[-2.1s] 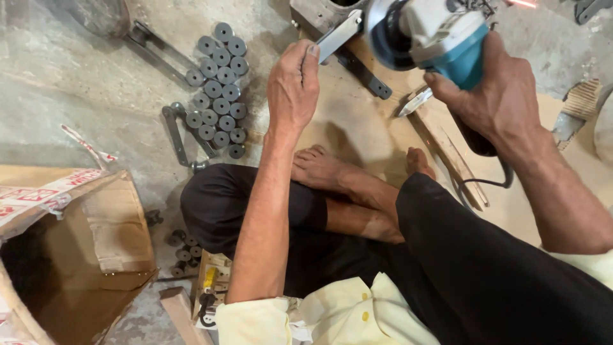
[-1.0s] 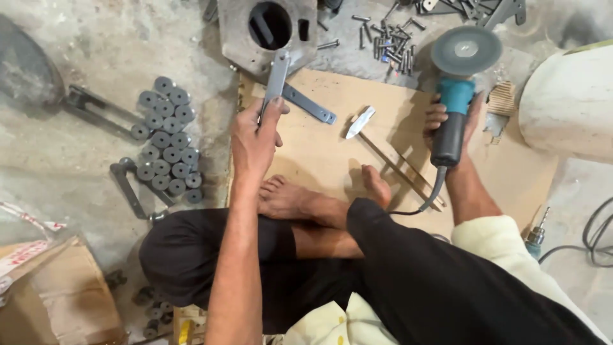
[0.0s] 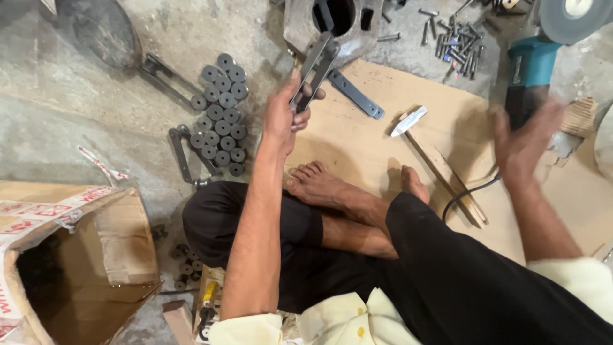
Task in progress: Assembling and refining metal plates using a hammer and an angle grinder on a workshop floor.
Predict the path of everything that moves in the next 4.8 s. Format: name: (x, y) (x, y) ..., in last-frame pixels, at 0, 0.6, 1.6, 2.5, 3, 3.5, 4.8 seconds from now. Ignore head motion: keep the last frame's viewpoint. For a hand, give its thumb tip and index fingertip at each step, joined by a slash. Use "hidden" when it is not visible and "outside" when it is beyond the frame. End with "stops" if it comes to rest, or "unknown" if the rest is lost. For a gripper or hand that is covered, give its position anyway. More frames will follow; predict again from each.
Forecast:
wooden-handled hammer: (438, 161) (445, 109) (525, 77) (401, 74) (425, 66) (452, 70) (423, 111)
riveted two-plate roller bracket: (315, 72) (321, 68) (326, 67) (325, 68) (329, 65) (326, 66) (340, 121)
left hand: (291, 69)/(303, 91) (311, 76)/(311, 91) (310, 75)/(311, 96) (311, 75)/(308, 89) (308, 75)/(310, 93) (312, 72)/(308, 87) (316, 131)/(332, 157)
right hand: (489, 118)/(523, 104) (432, 134)/(434, 132) (447, 78)/(442, 63) (417, 97)/(422, 90) (417, 101)/(427, 93) (422, 101)/(426, 93) (418, 133)/(423, 109)

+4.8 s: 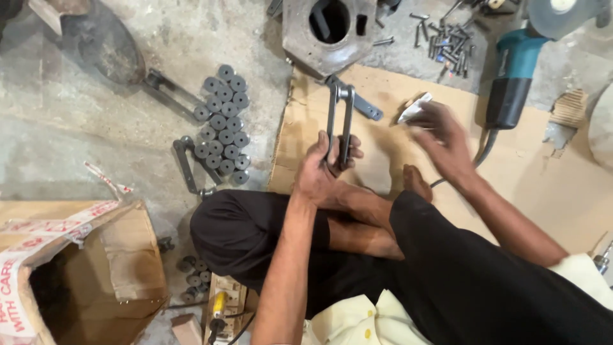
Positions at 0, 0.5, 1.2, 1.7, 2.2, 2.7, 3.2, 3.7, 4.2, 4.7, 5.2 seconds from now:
wooden-handled hammer: (420, 109) (443, 160) stops
riveted two-plate roller bracket: (340, 123) (361, 136) (362, 119) (361, 136) (363, 136) (361, 139) (358, 137) hidden hidden hidden hidden
flat metal plate with holes: (358, 101) (358, 101) (358, 101) (358, 101) (358, 101) (358, 101) (358, 101) (358, 101) (349, 96) (352, 104) (335, 106)
left hand: (317, 133)/(333, 158) (363, 160)/(356, 157) (364, 145)/(374, 157) (336, 143)/(331, 135) (347, 137)/(355, 154) (340, 139)/(357, 146) (367, 140)/(367, 166) (319, 144)/(333, 140) (284, 138)/(300, 137) (331, 125)/(319, 112) (326, 124)/(335, 123)
right hand: (415, 134)/(420, 111) (367, 116)/(360, 108) (364, 98)/(366, 85) (363, 118)/(366, 138) (367, 116)/(366, 112) (368, 121)/(368, 107) (368, 119)/(364, 114) outside (371, 110)/(375, 97) (371, 117)/(368, 108) (454, 53)/(454, 47)

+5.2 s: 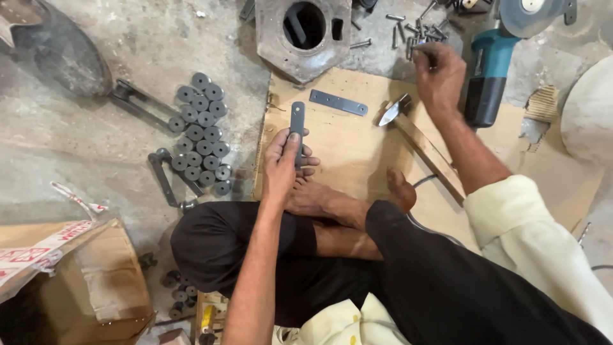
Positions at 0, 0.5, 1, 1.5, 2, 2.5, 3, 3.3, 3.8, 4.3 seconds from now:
wooden-handled hammer: (424, 149) (424, 149) (424, 149) (424, 149) (424, 149) (382, 84) (422, 65) (379, 67) (386, 63) (386, 137)
flat metal plate with holes: (297, 129) (290, 80) (280, 73) (276, 79) (275, 79) (279, 79) (279, 76) (276, 78) (276, 79) (264, 113)
small steel rivet pin: hidden (396, 20) (303, 42) (295, 44) (303, 43) (303, 38) (302, 37) (300, 42) (301, 46) (310, 62)
left hand: (296, 137)/(306, 134) (289, 81)/(307, 87) (295, 81)/(309, 89) (294, 81)/(307, 89) (294, 79)/(307, 90) (294, 77)/(307, 90) (294, 75)/(308, 90) (295, 74)/(308, 90) (294, 78)/(307, 93) (305, 107)/(319, 107)
right hand: (420, 53)/(419, 47) (396, 28)/(398, 16) (306, 35)/(311, 18) (296, 47)/(300, 36) (386, 134)/(406, 107) (387, 101)/(397, 74) (396, 75)/(406, 51) (382, 42)/outside (391, 67)/(415, 19) (401, 145)/(405, 125)

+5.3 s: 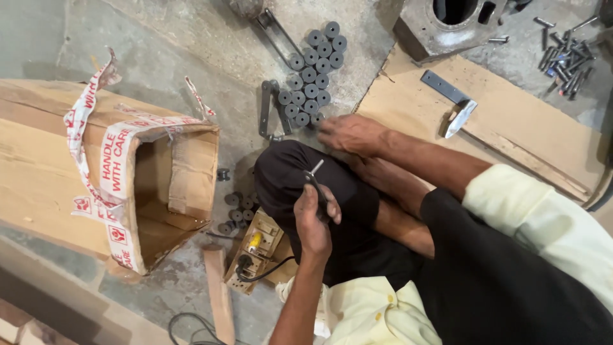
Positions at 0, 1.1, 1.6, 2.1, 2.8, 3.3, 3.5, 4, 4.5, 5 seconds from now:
wooden-handled hammer: (503, 146) (503, 146) (503, 146) (503, 146) (503, 146) (525, 151) (530, 130) outside outside (546, 126)
flat metal plate with holes: (317, 195) (378, 139) (398, 126) (408, 128) (434, 98) (473, 27) (470, 26) (476, 29) (465, 27) (456, 84)
small steel rivet pin: (316, 168) (391, 120) hidden hidden hidden hidden hidden hidden hidden hidden
grey metal roller: (317, 121) (405, 114) (414, 100) (422, 103) (449, 91) (492, 10) (489, 11) (486, 8) (481, 14) (474, 87)
left hand: (305, 187)/(329, 196) (371, 128)/(379, 157) (387, 111)/(403, 141) (398, 110)/(413, 142) (440, 107)/(440, 85) (476, 20)/outside (476, 18)/outside (458, 22)/outside (466, 24)/outside (453, 89)/(455, 69)
right hand: (337, 147)/(323, 137) (419, 113)/(409, 99) (415, 116)/(417, 86) (437, 96)/(430, 115) (440, 101)/(457, 87) (504, 166)/(522, 150) (513, 148)/(520, 137) (544, 111)/(580, 58) (566, 107)/(601, 68) (518, 160)/(533, 147)

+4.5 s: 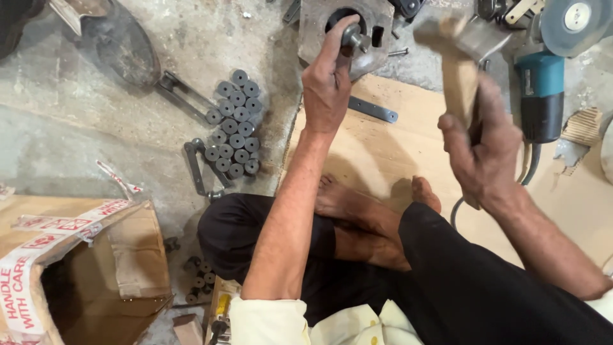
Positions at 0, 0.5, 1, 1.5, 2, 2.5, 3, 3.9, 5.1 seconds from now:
wooden-handled hammer: (462, 91) (432, 138) (424, 130) (424, 130) (424, 130) (424, 130) (424, 130) (424, 130) (412, 77)
flat metal plate with holes: (346, 53) (355, 106) (339, 82) (345, 74) (342, 77) (342, 76) (341, 79) (339, 86) (342, 87)
flat metal plate with holes: (372, 109) (372, 109) (372, 100) (408, 88) (405, 83) (381, 80) (367, 71) (349, 83) (357, 83)
grey metal roller: (355, 39) (371, 106) (352, 65) (355, 52) (350, 56) (350, 56) (347, 59) (345, 55) (357, 63)
left hand: (348, 48)/(350, 20) (354, 110)/(349, 94) (344, 77)/(346, 91) (344, 81)/(353, 89) (341, 85)/(351, 93) (341, 85)/(351, 94) (342, 84)/(353, 93) (330, 85)/(344, 96) (345, 95)/(341, 120)
right hand: (449, 111)/(464, 72) (438, 150)/(446, 136) (390, 115)/(389, 103) (415, 89)/(418, 88) (419, 67)/(386, 72) (385, 76)/(380, 82) (365, 67)/(365, 75) (346, 70)/(352, 83) (401, 88)/(420, 87)

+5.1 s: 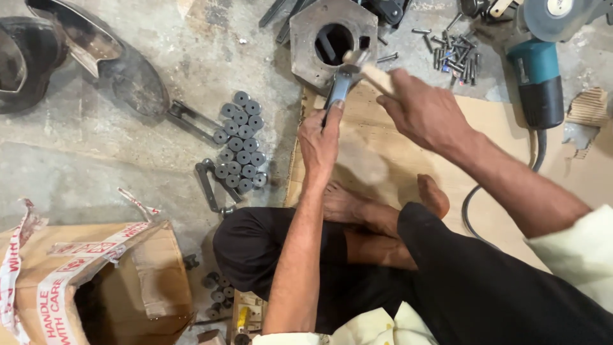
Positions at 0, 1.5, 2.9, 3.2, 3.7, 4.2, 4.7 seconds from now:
teal angle grinder: (535, 59) (515, 73) (430, 88) (419, 89) (412, 87) (411, 97) (414, 94)
wooden-handled hammer: (388, 86) (422, 172) stops
flat metal plate with holes: (333, 99) (313, 101) (322, 95) stops
flat metal plate with holes: (338, 96) (323, 102) (330, 96) stops
grey metal roller: (345, 75) (331, 79) (344, 74) hidden hidden hidden hidden
left hand: (336, 106)/(336, 130) (303, 102)/(305, 121) (320, 108)/(324, 111) (321, 107)/(322, 110) (320, 105)/(318, 112) stops
right hand: (389, 94)/(408, 91) (550, 66)/(476, 85) (432, 113)/(474, 75) (414, 117)/(453, 76) (409, 113)/(449, 76) (408, 122)/(442, 79) (412, 113)/(444, 74)

